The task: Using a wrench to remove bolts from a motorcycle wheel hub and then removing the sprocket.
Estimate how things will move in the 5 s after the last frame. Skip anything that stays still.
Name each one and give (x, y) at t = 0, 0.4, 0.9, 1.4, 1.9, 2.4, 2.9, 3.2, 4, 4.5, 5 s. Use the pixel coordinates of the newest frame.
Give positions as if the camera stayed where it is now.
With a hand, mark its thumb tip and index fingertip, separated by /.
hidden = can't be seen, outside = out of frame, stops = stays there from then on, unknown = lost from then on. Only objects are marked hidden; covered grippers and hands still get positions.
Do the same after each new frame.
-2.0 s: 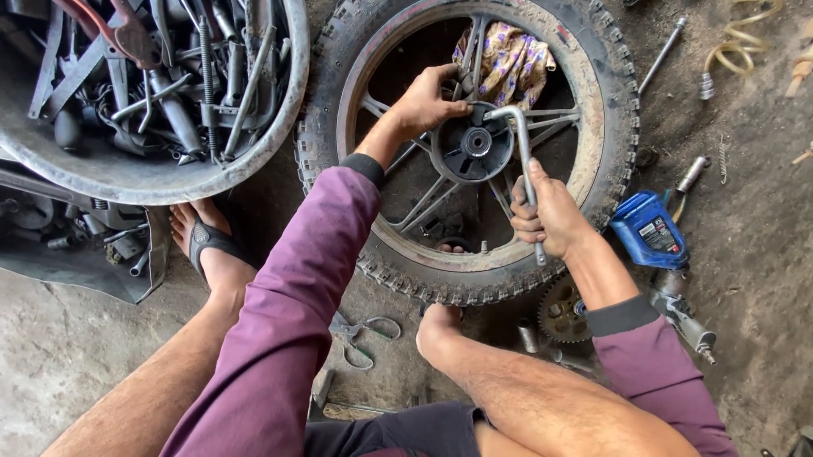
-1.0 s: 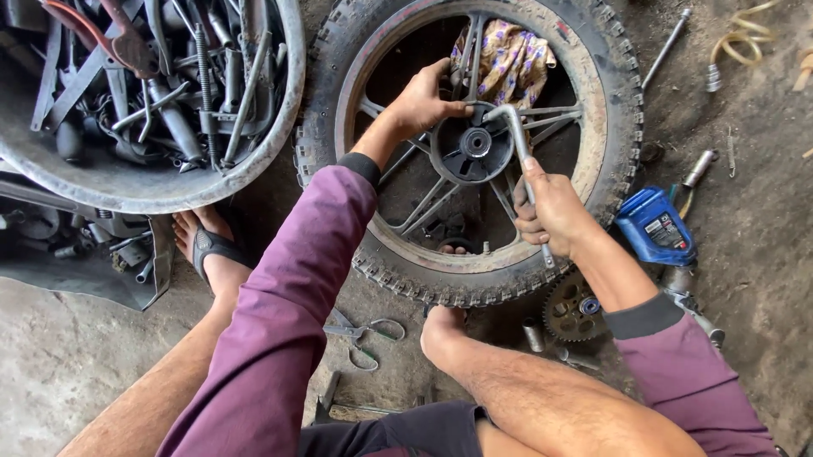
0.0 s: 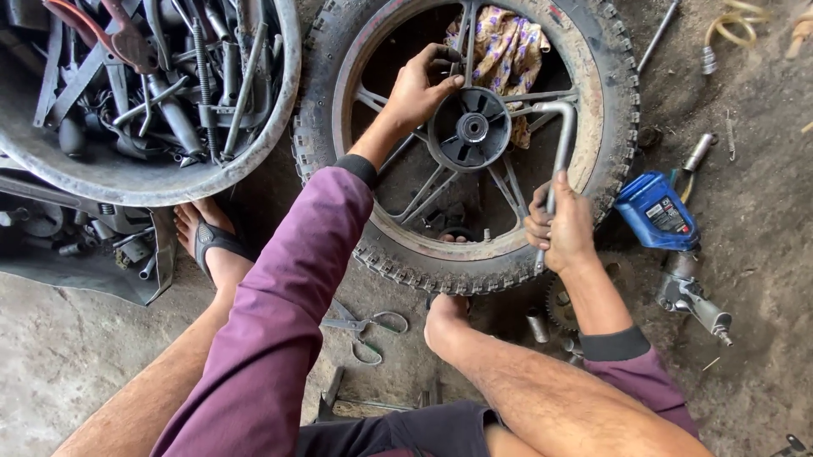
L-shaped metal socket wrench: (560, 165) (547, 194) (547, 202) (549, 204) (550, 202) (549, 204) (547, 203) (547, 195) (511, 159) (503, 155) (500, 158)
small black rubber piece: hidden hidden (327, 257) (442, 155) (447, 103) (446, 129) (444, 129) (442, 137) (452, 117) (445, 127) (443, 128)
left hand: (465, 78)/(458, 57) (413, 159)/(416, 153) (320, 282)/(334, 278) (440, 165)/(439, 137) (454, 109)/(458, 96) (434, 141)/(448, 139) (450, 135)/(445, 119) (449, 140)/(440, 125) (451, 134)/(451, 113) (448, 134)/(446, 133) (444, 133)/(442, 134)
right hand: (561, 173)/(537, 202) (547, 200)/(530, 224) (543, 209)/(527, 228) (536, 211)/(528, 225) (534, 212)/(534, 225) (534, 214)/(525, 225) (530, 213)/(525, 224) (536, 209)/(521, 222) (504, 179)/(504, 191) (504, 173)/(493, 176) (502, 178)/(499, 180)

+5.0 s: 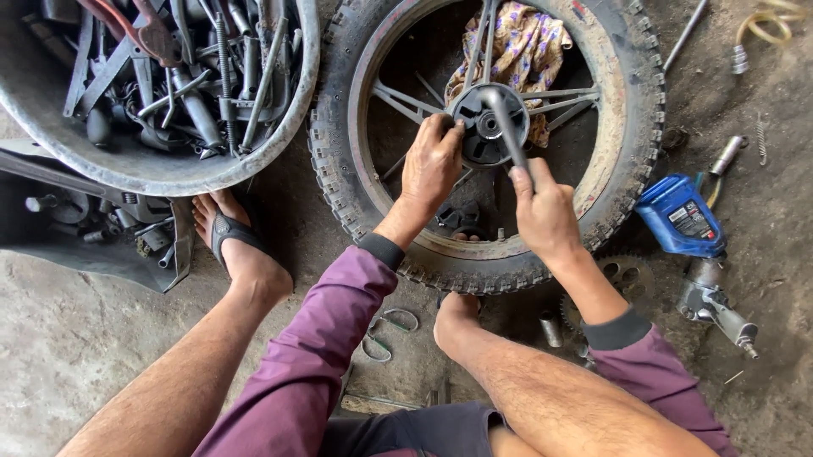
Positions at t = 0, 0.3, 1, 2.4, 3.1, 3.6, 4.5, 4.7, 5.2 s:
L-shaped metal socket wrench: (517, 152) (516, 152) (526, 150) (513, 140) (571, 158) (563, 167) (525, 173) (508, 146) (497, 146)
small black rubber piece: (460, 121) (460, 120) (469, 103) (462, 117) (470, 103) (468, 108) (456, 127) (452, 133) (448, 130)
left hand: (461, 125)/(459, 127) (459, 126)/(458, 127) (465, 126)/(462, 117) (463, 131)/(459, 125) (469, 124)/(464, 104) (475, 131)/(468, 114) (463, 130)/(457, 124) (460, 132)/(453, 127) (458, 128)/(450, 127)
right hand: (519, 172)/(515, 175) (516, 169)/(514, 180) (523, 171)/(517, 185) (511, 163)/(514, 175) (564, 184)/(545, 204) (559, 188)/(541, 208) (536, 195)/(527, 199) (517, 170)/(516, 166) (505, 167)/(509, 164)

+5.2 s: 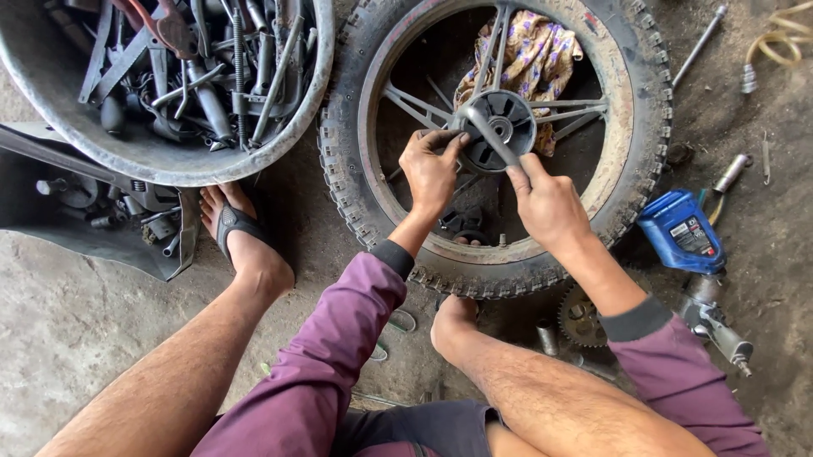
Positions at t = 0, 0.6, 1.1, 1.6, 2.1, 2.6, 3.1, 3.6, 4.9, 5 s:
L-shaped metal socket wrench: (504, 152) (519, 153) (505, 168) (556, 141) (588, 159) (555, 170) (516, 178) (537, 149) (590, 136) (598, 146)
small black rubber piece: (457, 135) (457, 144) (452, 153) (455, 152) (466, 109) (468, 112) (462, 104) (461, 101) (469, 111) (470, 111)
left hand: (467, 133)/(459, 131) (465, 142)/(458, 137) (463, 142)/(457, 139) (461, 148)/(448, 141) (480, 117)/(472, 101) (473, 123)/(471, 107) (473, 114)/(474, 106) (466, 117)/(472, 108) (475, 120)/(475, 102) (476, 120)/(477, 101)
right hand: (512, 173)/(516, 170) (525, 179)/(526, 176) (517, 183)/(528, 186) (559, 175)/(552, 178) (591, 189)/(568, 197) (560, 196)/(545, 202) (518, 201)/(524, 203) (538, 175)/(530, 188) (588, 161)/(584, 173) (595, 166)/(589, 178)

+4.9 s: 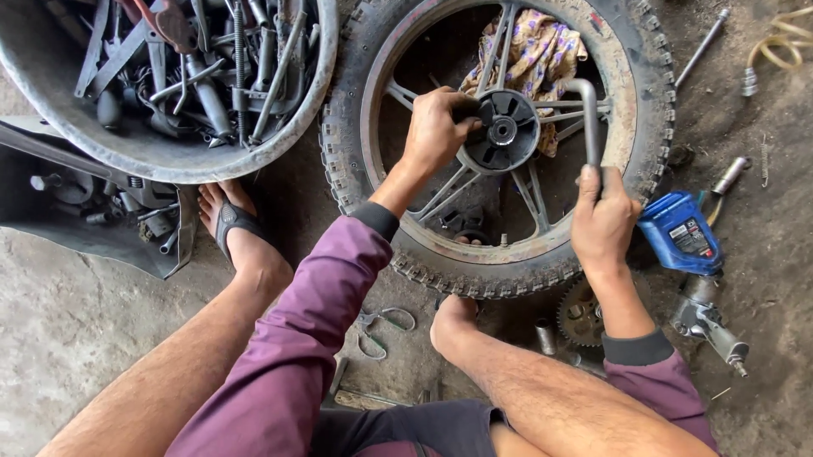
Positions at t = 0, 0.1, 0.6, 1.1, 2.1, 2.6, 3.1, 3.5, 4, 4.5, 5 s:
L-shaped metal socket wrench: (593, 142) (601, 152) (522, 144) (527, 137) (589, 191) (558, 195) stops
small black rubber piece: (473, 114) (474, 114) (459, 134) (453, 133) (466, 115) (460, 133) (471, 125) (468, 124) (470, 122) (474, 119) (478, 111)
left hand: (478, 124)/(478, 105) (479, 123)/(481, 104) (472, 131)/(451, 107) (469, 132)/(438, 116) (475, 126)/(469, 114) (468, 135)/(463, 125) (465, 131)/(421, 123) (478, 125)/(459, 113) (467, 123)/(456, 117) (463, 122)/(451, 108) (470, 100)/(451, 107)
right hand: (591, 167)/(586, 179) (598, 172)/(591, 183) (527, 165)/(536, 175) (528, 168)/(533, 170) (589, 206)/(598, 220) (529, 141)/(528, 113) (465, 123)/(486, 107) (470, 116)/(483, 117) (465, 116)/(484, 113) (477, 117)/(489, 99) (482, 107)/(493, 101)

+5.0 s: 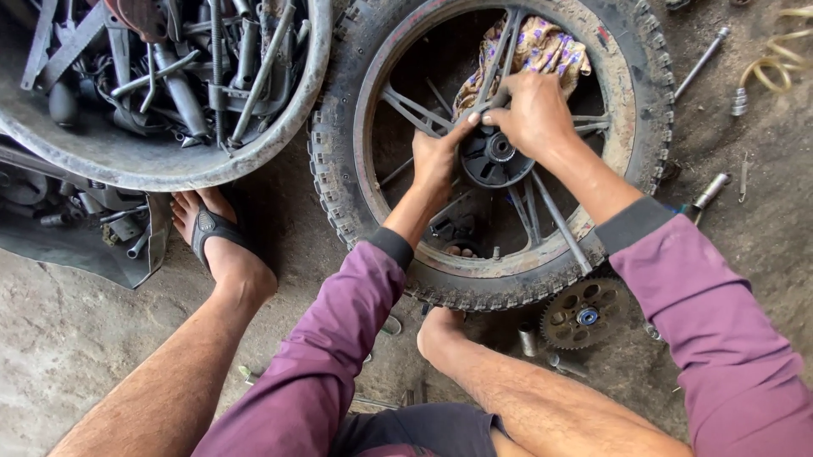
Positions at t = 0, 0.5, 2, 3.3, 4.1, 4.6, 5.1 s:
L-shaped metal socket wrench: (556, 216) (556, 216) (583, 195) (541, 159) (592, 157) (524, 175) (604, 154)
left hand: (474, 116)/(452, 117) (479, 117)/(445, 107) (486, 113)/(455, 122) (474, 113)/(449, 111) (444, 116)/(444, 113) (438, 109)/(438, 107) (440, 127)/(417, 132)
right hand: (483, 119)/(495, 113) (492, 127)/(508, 78) (568, 212)/(578, 220) (550, 192)/(541, 215) (562, 192)/(553, 210) (528, 183)/(532, 192) (589, 185)/(574, 215)

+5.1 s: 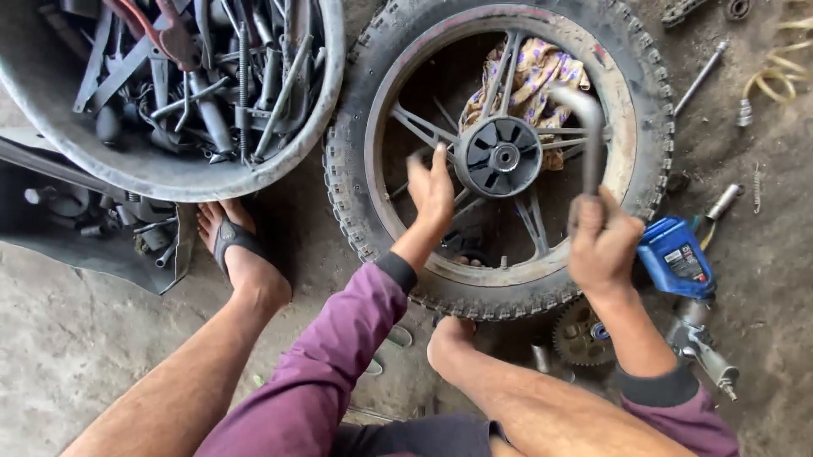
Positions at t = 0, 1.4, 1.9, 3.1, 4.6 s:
L-shaped metal socket wrench: (593, 163) (550, 184) (534, 184) (538, 166) (555, 177)
left hand: (442, 143)/(422, 149) (490, 142)/(496, 122) (492, 128)/(493, 127) (477, 133)/(470, 104) (483, 188)/(487, 147)
right hand: (582, 192)/(570, 221) (551, 212)/(547, 231) (540, 211)/(540, 227) (539, 197)/(536, 214) (557, 201)/(547, 229)

